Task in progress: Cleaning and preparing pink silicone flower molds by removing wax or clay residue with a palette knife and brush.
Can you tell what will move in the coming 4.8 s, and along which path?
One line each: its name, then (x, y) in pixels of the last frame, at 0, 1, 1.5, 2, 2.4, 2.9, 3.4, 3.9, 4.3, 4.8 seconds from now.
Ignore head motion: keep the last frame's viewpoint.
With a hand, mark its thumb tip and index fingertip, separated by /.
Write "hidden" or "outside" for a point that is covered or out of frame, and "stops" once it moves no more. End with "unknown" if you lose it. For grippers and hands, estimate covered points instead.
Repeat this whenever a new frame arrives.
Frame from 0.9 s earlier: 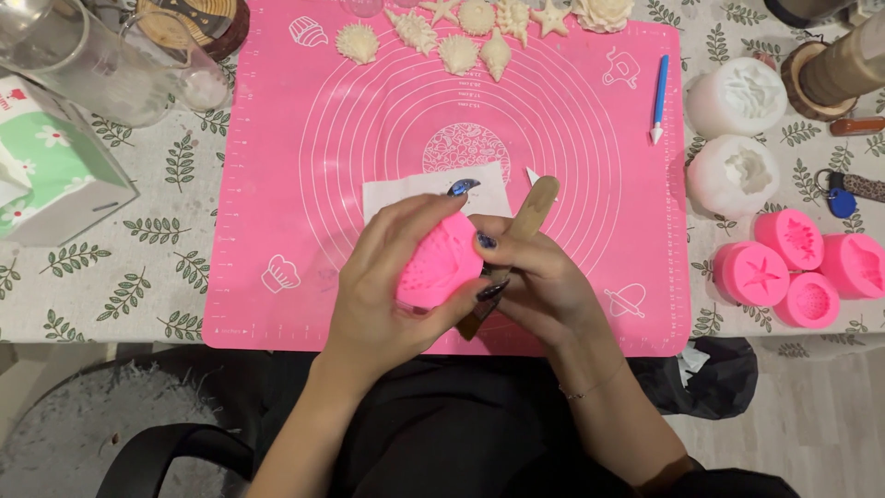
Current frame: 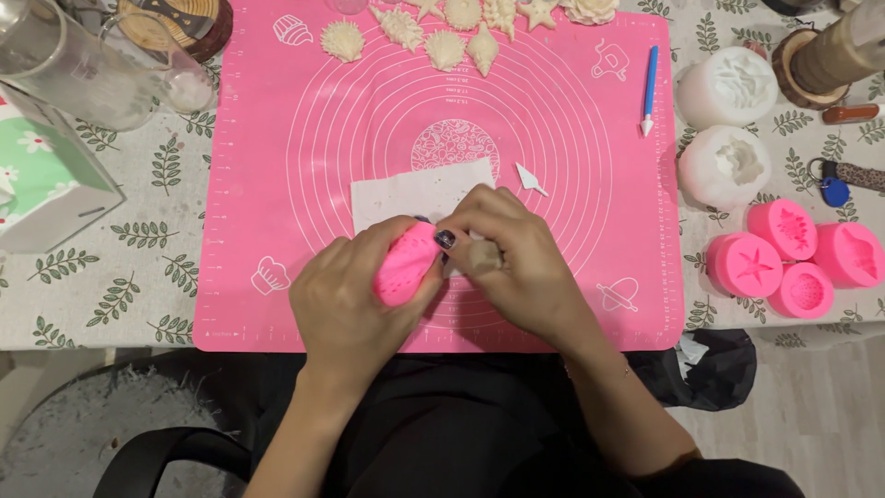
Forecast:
pink silicone shell mold: (407, 264) (412, 251) (410, 246) (412, 245) (410, 243) (413, 238) (416, 239) (414, 237) (403, 232) (402, 231)
flat wooden-handled brush: (478, 256) (552, 260) (525, 259) (548, 242) (488, 358) (484, 343) (479, 336) (478, 332) (514, 339) (494, 334)
left hand: (436, 255)/(407, 227) (435, 256)/(403, 223) (444, 248)/(407, 217) (443, 245)/(416, 217) (435, 250)/(404, 214) (432, 240)/(404, 210) (429, 238)/(404, 211) (432, 238)/(405, 212) (440, 235)/(415, 211) (436, 240)/(411, 211)
right hand: (448, 246)/(441, 245) (493, 211)/(468, 230) (495, 207)/(468, 230) (530, 227)/(520, 249) (425, 363)/(456, 339) (410, 346)/(454, 331) (424, 335)/(460, 326) (417, 328)/(455, 328) (471, 313)/(469, 322) (432, 318)/(462, 327)

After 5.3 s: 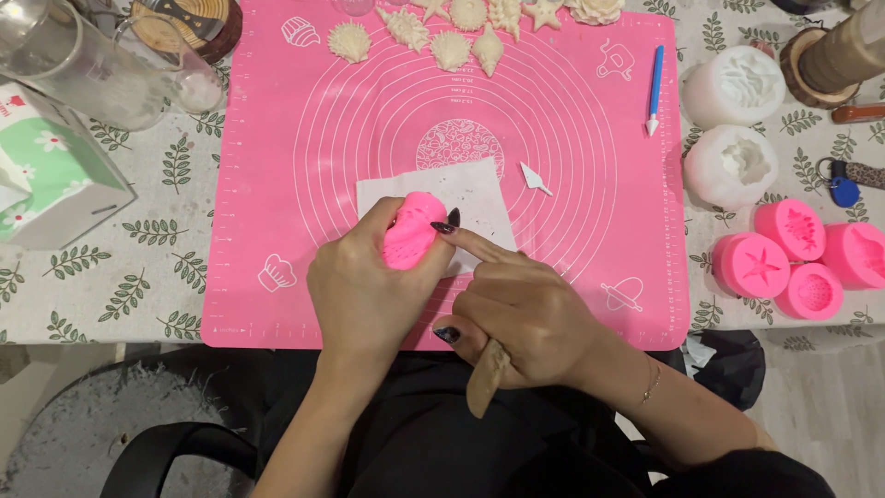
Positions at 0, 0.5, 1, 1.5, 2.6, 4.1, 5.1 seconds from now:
pink silicone shell mold: (412, 231) (407, 227) (407, 229) (411, 237) (417, 237) (418, 243) (385, 250)
flat wooden-handled brush: (503, 332) (469, 336) (470, 342) (528, 333) (554, 205) (507, 241) (604, 278)
left hand: (444, 239)/(418, 210) (426, 223)/(392, 212) (434, 223)/(400, 211) (440, 231)/(409, 210) (443, 227)/(409, 217) (434, 225)/(394, 143) (384, 192)/(364, 167)
right hand: (451, 310)/(481, 329) (411, 334)/(441, 329) (428, 316)/(437, 319) (476, 289)/(478, 324) (538, 161)/(500, 211) (477, 218)/(455, 229) (639, 243)/(564, 223)

